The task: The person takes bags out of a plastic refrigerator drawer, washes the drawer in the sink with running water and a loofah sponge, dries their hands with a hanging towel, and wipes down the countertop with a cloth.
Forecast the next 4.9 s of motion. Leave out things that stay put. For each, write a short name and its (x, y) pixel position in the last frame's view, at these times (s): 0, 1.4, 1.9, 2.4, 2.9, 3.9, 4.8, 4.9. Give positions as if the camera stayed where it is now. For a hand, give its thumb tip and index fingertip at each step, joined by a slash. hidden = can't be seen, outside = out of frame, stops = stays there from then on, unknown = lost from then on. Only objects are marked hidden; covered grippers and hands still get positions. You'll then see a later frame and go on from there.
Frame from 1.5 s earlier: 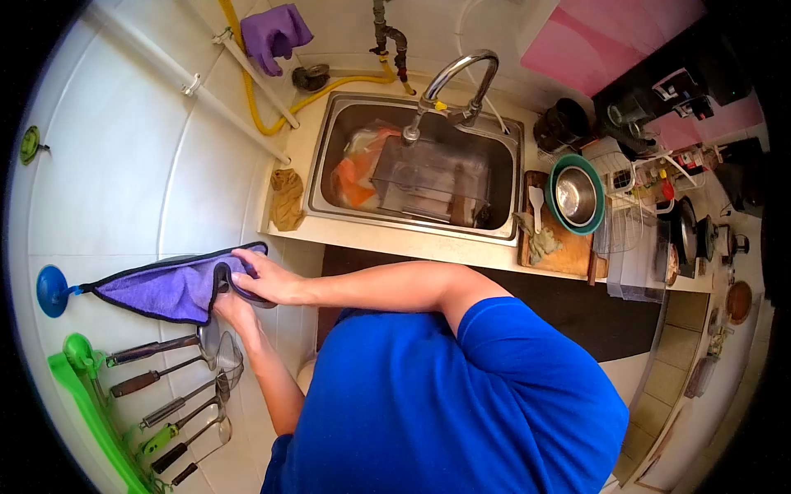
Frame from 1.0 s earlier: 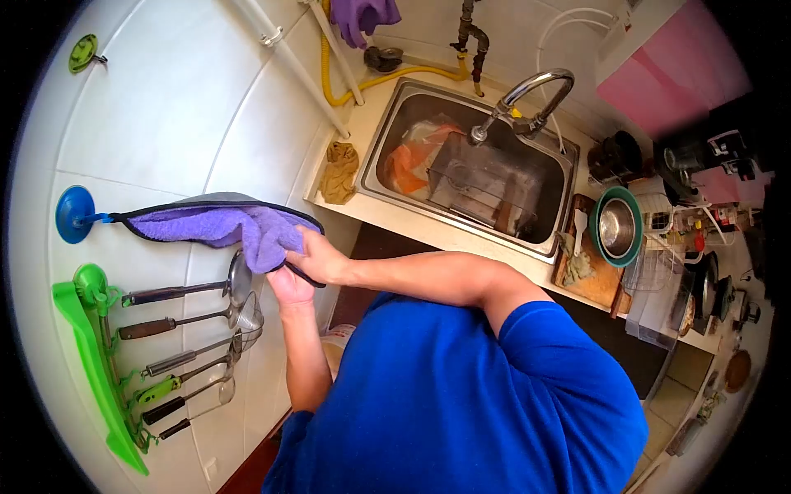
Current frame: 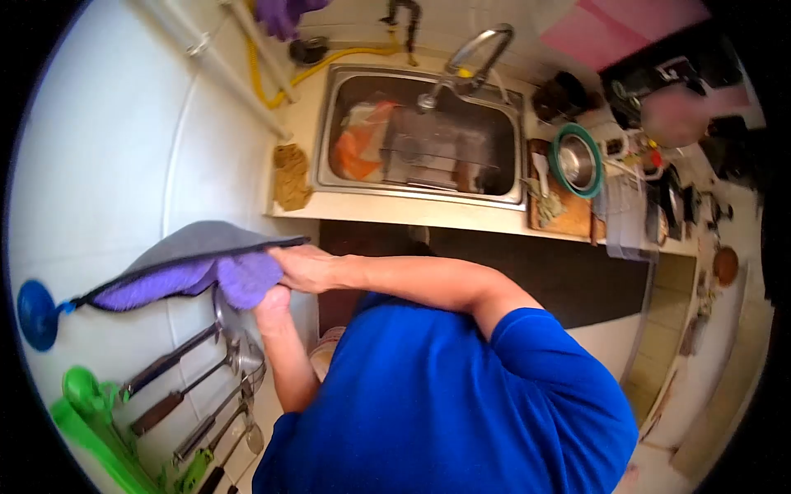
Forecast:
mustard yellow cloth: (292, 177) (292, 177) (292, 177) (291, 159) (342, 183) (499, 186) (314, 183) (316, 180)
gray-green rag: (545, 204) (558, 226) (534, 228) (564, 205) stops
left hand: (236, 264)/(247, 246) (344, 215)/(345, 214) (333, 220)/(332, 216) (305, 183)/(293, 155) (355, 202)/(342, 180) (521, 208)/(522, 191) (314, 207)/(306, 196) (318, 210)/(309, 197)
right hand: (272, 276)/(273, 263) (578, 220)/(572, 212) (557, 214)/(557, 211) (539, 213)/(548, 199) (508, 242)/(511, 227) (537, 286)/(540, 277) (490, 281)/(495, 271) (488, 287)/(492, 278)

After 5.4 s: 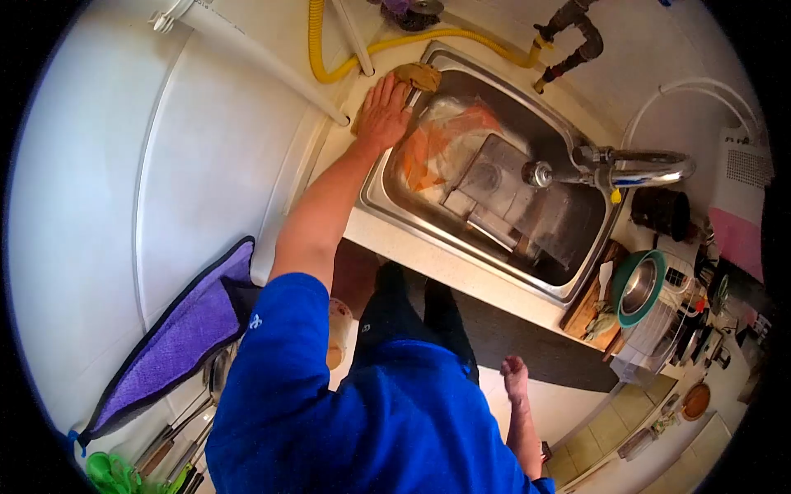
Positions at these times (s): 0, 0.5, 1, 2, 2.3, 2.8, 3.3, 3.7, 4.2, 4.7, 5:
mustard yellow cloth: (410, 82) (370, 160) (435, 66) (344, 174) (399, 242) (345, 235) (330, 176) stops
gray-green rag: (601, 324) (601, 324) (601, 324) (601, 324) (601, 324) (601, 324) (601, 324) (601, 324) (600, 321) (604, 344) (604, 334)
clear plastic refrigerator drawer: (513, 201) (513, 201) (513, 201) (513, 201) (513, 201) (513, 201) (513, 201) (513, 201) (513, 201) (512, 200) (501, 184)
left hand: (405, 107)/(400, 83) (367, 201)/(366, 174) (429, 87)/(430, 66) (343, 219)/(345, 200) (404, 243)/(398, 220) (351, 316)/(344, 303) (330, 302)/(328, 284) (371, 283)/(373, 259) (509, 257)/(501, 247) (519, 223)/(524, 220) (507, 214)/(510, 208)
right hand: (502, 363)/(503, 358) (504, 357)/(505, 353) (489, 389)/(491, 385) (477, 338)/(481, 326) (417, 291)/(437, 234) (364, 243)/(354, 215) (406, 261)/(406, 241) (562, 331)/(563, 330) (607, 325)/(610, 323) (609, 356)/(611, 346) (607, 345)/(609, 338)

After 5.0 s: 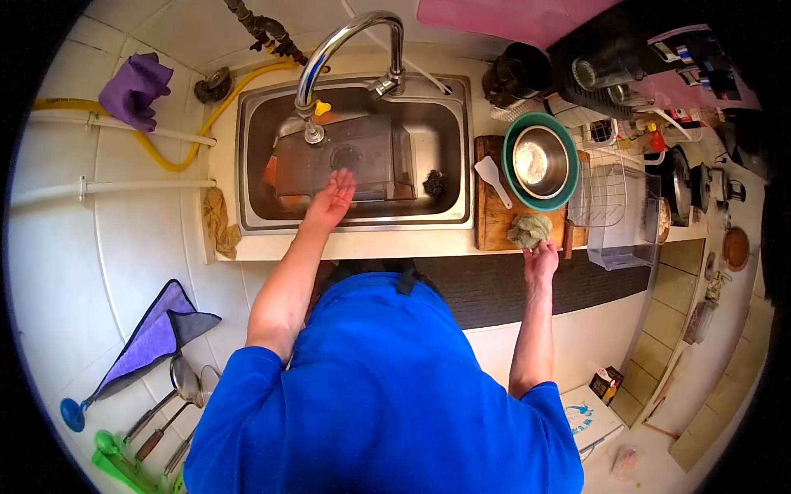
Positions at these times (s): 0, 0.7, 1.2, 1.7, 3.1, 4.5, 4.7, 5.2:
mustard yellow cloth: (220, 224) (220, 224) (220, 224) (215, 209) (441, 209) (453, 200) (454, 179) (449, 107)
clear plastic refrigerator drawer: (336, 158) (311, 139) (324, 150) stops
left hand: (333, 178)/(336, 172) (312, 153)/(314, 148) (304, 183)/(306, 181) (233, 228)/(214, 211) (437, 235)/(449, 217) (173, 481)/(104, 436) (196, 482)/(138, 441) (253, 493)/(193, 446)
right hand: (542, 239)/(542, 231) (542, 235)/(541, 230) (545, 227)/(545, 224) (539, 252)/(553, 244) (517, 307)/(526, 293) (453, 213)/(453, 200) (453, 189)/(453, 179) (453, 99)/(452, 91)

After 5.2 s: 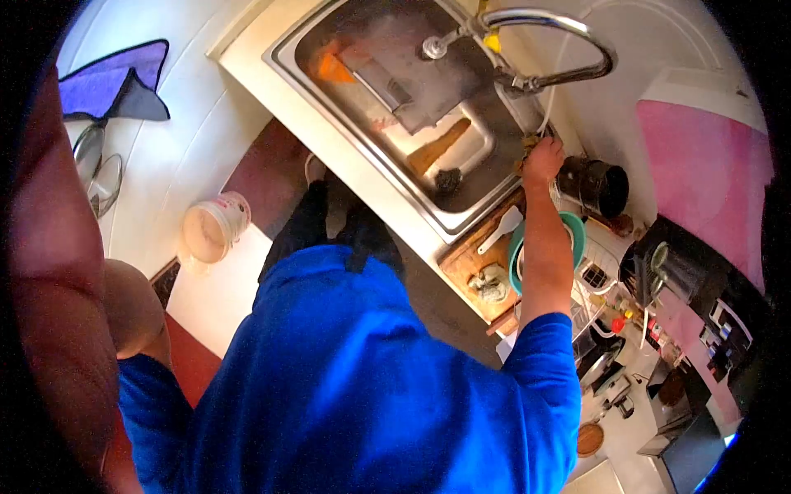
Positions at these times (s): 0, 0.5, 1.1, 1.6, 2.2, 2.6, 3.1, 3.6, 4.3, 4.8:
mustard yellow cloth: (531, 148) (524, 125) (524, 132) (550, 137) (448, 216) (367, 141) (384, 183) (446, 237) (300, 77) (432, 222)
right hand: (540, 146)/(545, 141) (536, 131)/(539, 130) (527, 141)/(535, 138) (538, 141)/(548, 133) (452, 203)/(462, 207) (352, 152)/(363, 139) (376, 212)/(382, 191) (438, 246)/(462, 243) (293, 95)/(301, 73) (404, 244)/(433, 227)

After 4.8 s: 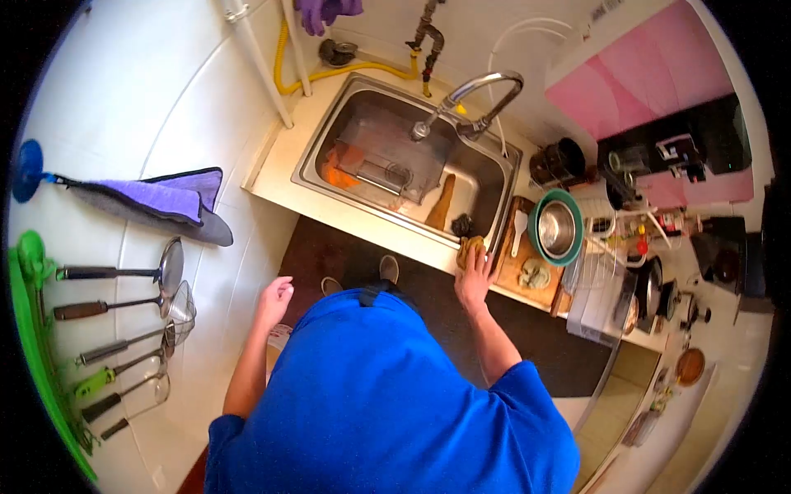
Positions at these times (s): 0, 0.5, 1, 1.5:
purple and gray hand towel: (161, 201) (161, 201) (161, 188) (196, 188)
left hand: (288, 289)/(287, 279) (287, 282)/(276, 266) (210, 253)/(209, 239) (188, 228)/(194, 209)
right hand: (461, 273)/(476, 248) (429, 285)/(433, 277) (185, 234)/(176, 206) (201, 212)/(192, 215)

